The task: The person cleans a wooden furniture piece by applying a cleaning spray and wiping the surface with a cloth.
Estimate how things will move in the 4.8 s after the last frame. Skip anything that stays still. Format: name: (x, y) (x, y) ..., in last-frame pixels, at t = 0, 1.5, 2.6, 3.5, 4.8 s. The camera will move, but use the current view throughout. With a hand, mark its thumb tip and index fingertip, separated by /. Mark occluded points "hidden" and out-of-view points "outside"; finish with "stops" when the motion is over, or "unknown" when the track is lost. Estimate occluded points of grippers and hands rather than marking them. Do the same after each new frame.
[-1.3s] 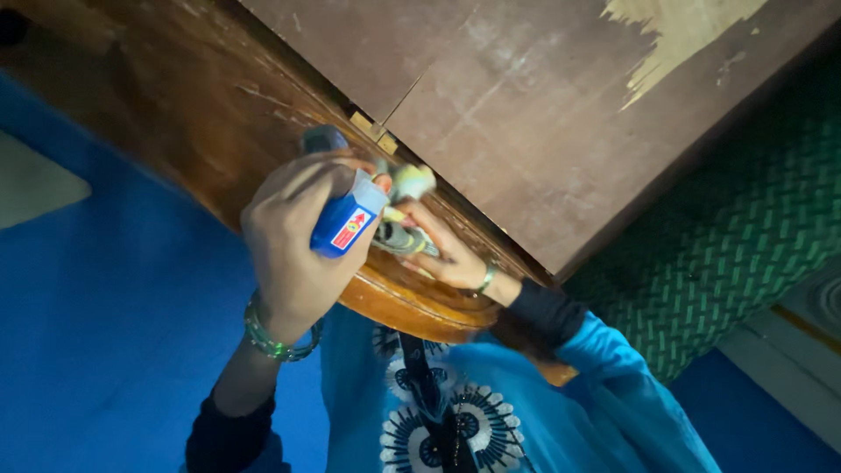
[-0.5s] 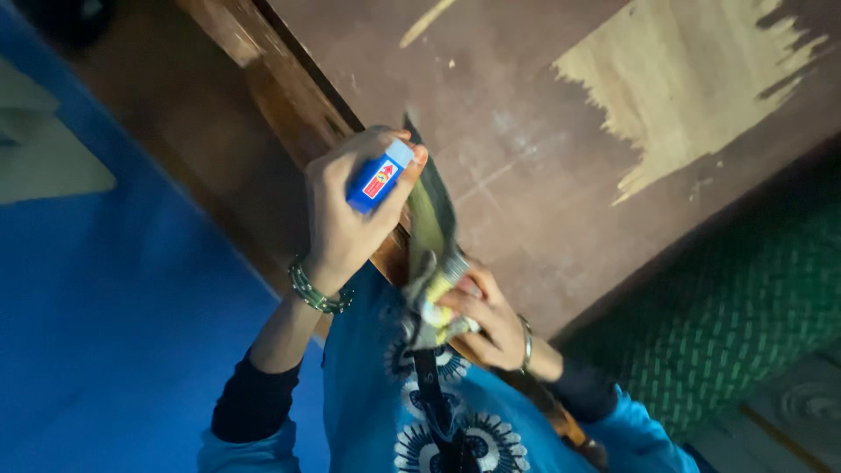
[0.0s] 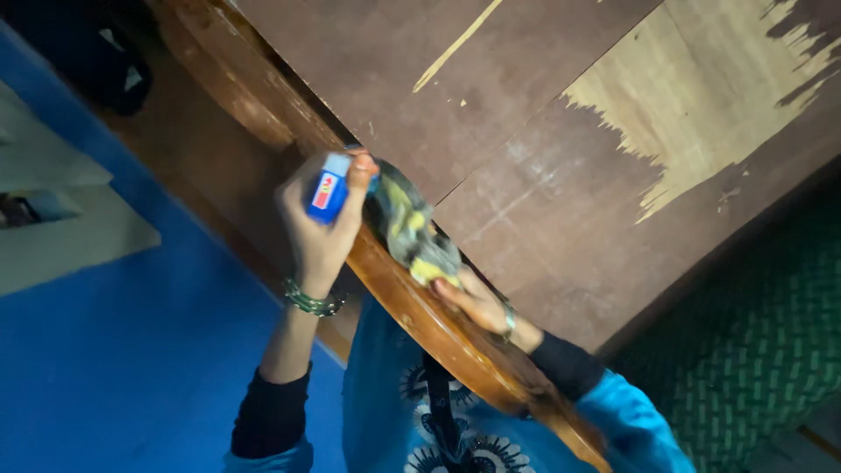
blue spray bottle: (338, 183) (290, 97) (286, 99) (289, 86) (292, 137)
yellow and gray striped cloth: (413, 229) (359, 169) (356, 168) (402, 93) (416, 101)
left hand: (368, 166)/(367, 163) (297, 97)/(298, 101) (292, 91)/(291, 97) (335, 96)/(332, 63) (351, 156)/(371, 103)
right hand: (441, 283)/(432, 289) (363, 202)/(362, 220) (356, 196)/(351, 209) (460, 87)/(412, 67) (475, 104)/(436, 83)

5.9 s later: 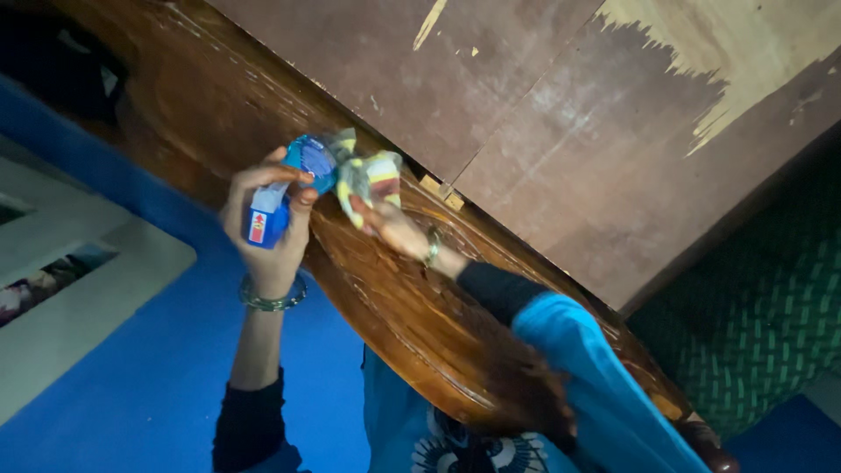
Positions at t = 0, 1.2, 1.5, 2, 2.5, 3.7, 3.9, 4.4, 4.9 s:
blue spray bottle: (288, 189) (302, 183) (305, 185) (304, 186) (306, 184) (307, 184) (307, 185) (378, 246) (394, 248)
yellow and gray striped cloth: (367, 179) (399, 197) (379, 177) (388, 185) (403, 218) (438, 259) (411, 225) (427, 240) (426, 235)
left hand: (312, 185)/(285, 174) (331, 180)/(314, 173) (331, 178)/(314, 174) (329, 178)/(314, 174) (335, 179)/(316, 172) (328, 175)/(313, 175) (330, 177)/(314, 177) (407, 268)/(404, 252) (420, 280)/(423, 260)
right hand: (356, 198)/(358, 223) (388, 227)/(390, 235) (397, 217)/(398, 218) (404, 226)/(405, 244) (438, 271)/(443, 289) (471, 317)/(465, 317) (434, 286)/(432, 280) (445, 301)/(431, 278) (444, 304)/(430, 257)

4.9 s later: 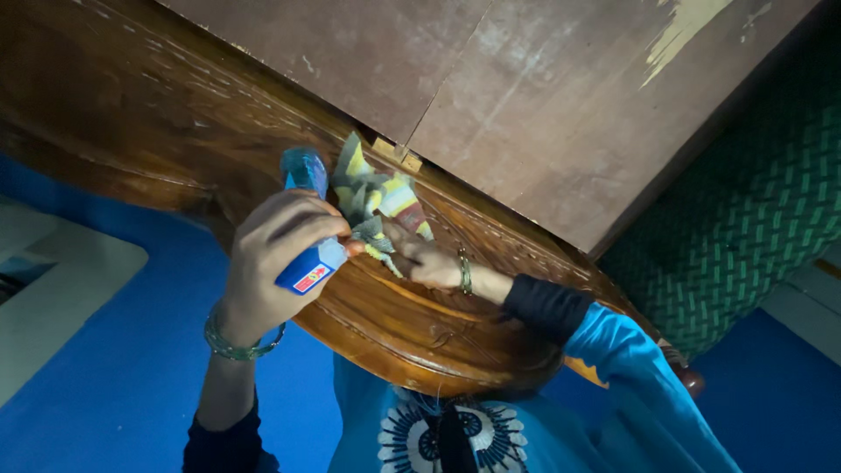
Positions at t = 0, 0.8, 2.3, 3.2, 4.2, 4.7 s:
blue spray bottle: (309, 217) (242, 189) (217, 179) (201, 183) (105, 167) (115, 128)
yellow and gray striped cloth: (374, 200) (339, 158) (311, 123) (292, 114) (273, 127) (256, 128)
left hand: (346, 248)/(341, 225) (270, 187)/(253, 182) (240, 173)/(226, 172) (221, 175)/(208, 174) (159, 156)/(100, 160) (156, 119)/(130, 102)
right hand: (403, 269)/(382, 223) (337, 194)/(334, 158) (364, 171)/(339, 155) (308, 170)/(300, 160) (291, 159)/(279, 146) (271, 177)/(250, 152)

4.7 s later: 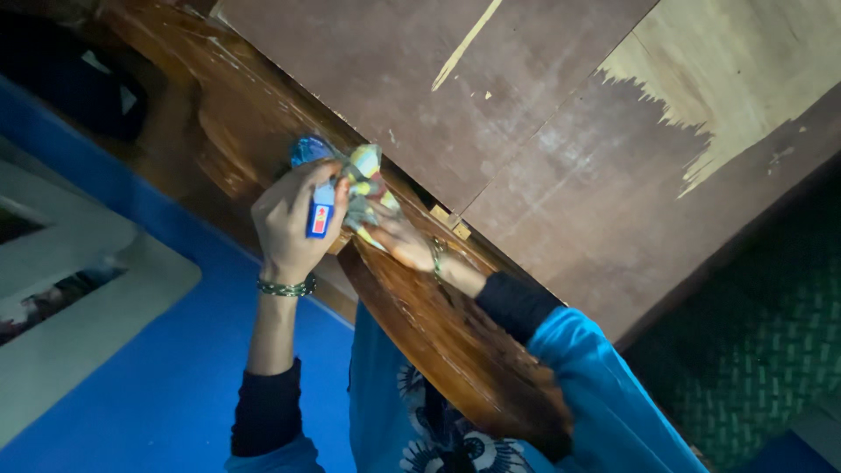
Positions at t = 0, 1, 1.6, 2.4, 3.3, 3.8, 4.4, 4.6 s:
blue spray bottle: (315, 184) (283, 155) (283, 155) (287, 156) (357, 197) (397, 216) stops
yellow and gray striped cloth: (365, 188) (359, 163) (360, 165) (381, 176) (422, 202) (442, 223) (420, 202) (413, 189)
left hand: (343, 181)/(333, 167) (312, 151)/(302, 141) (310, 145)/(299, 141) (312, 149)/(300, 147) (385, 211)/(377, 195) (420, 226)/(412, 216) stops
right hand: (368, 230)/(354, 206) (350, 205)/(341, 166) (354, 202)/(348, 181) (389, 210)/(383, 189) (392, 217)/(386, 203) (431, 247)/(427, 235) (421, 240)/(416, 224) (412, 247)/(408, 230)

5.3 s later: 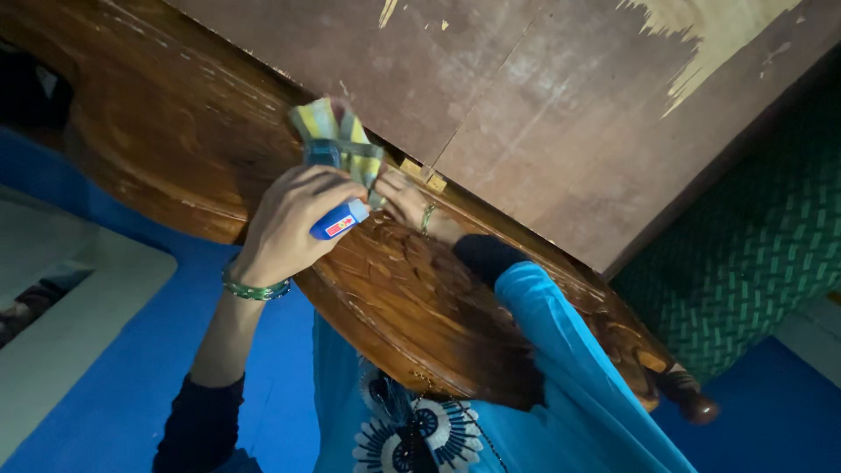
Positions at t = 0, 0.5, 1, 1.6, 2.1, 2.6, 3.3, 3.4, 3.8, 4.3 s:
blue spray bottle: (330, 191) (331, 190) (333, 191) (338, 194) (331, 191) (329, 191) (331, 194) (332, 194) (349, 209) (359, 206)
yellow and gray striped cloth: (340, 141) (345, 140) (356, 140) (371, 155) (358, 154) (359, 152) (399, 175) (389, 160) (398, 181) (395, 167)
left hand: (345, 221)/(359, 189) (348, 220)/(362, 187) (354, 217)/(361, 186) (342, 238)/(374, 218) (340, 233)/(370, 219) (337, 233)/(368, 220) (337, 235)/(369, 224) (337, 237)/(371, 225) (348, 252)/(381, 238) (364, 253)/(391, 243)
right hand: (377, 203)/(362, 188) (379, 203)/(359, 184) (374, 204)/(355, 183) (383, 198)/(368, 181) (376, 201)/(361, 182) (381, 201)/(364, 180) (381, 206)/(358, 181) (376, 207)/(352, 181) (406, 218)/(384, 192) (396, 215)/(380, 195)

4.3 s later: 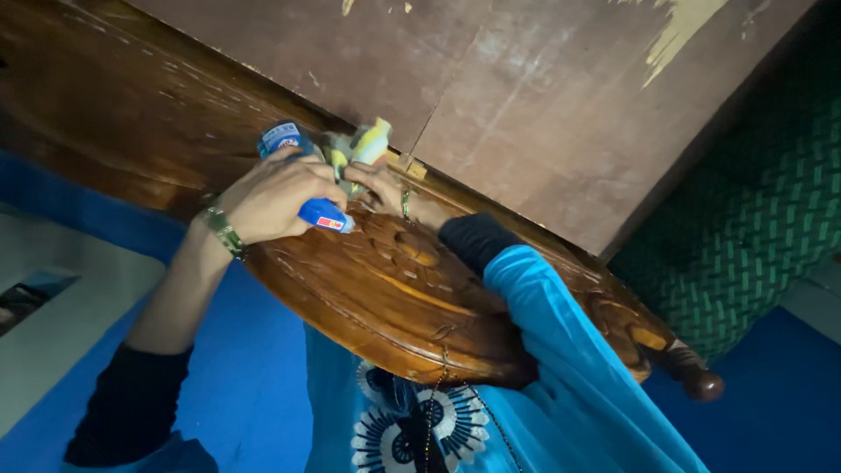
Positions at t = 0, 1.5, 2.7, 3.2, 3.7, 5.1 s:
blue spray bottle: (304, 176) (314, 185) (320, 186) (321, 188) (346, 187) (359, 185)
yellow and gray striped cloth: (357, 150) (397, 174) (393, 195) (365, 179) (402, 219) (420, 211)
left hand: (312, 225)/(339, 213) (314, 230)/(347, 221) (316, 232)/(352, 220) (318, 236)/(352, 224) (334, 238)/(375, 229) (355, 234)/(381, 232)
right hand: (363, 199)/(344, 178) (414, 217)/(389, 189) (414, 246)/(404, 229) (383, 230)/(376, 213) (439, 276)/(427, 252) (455, 281)/(437, 245)

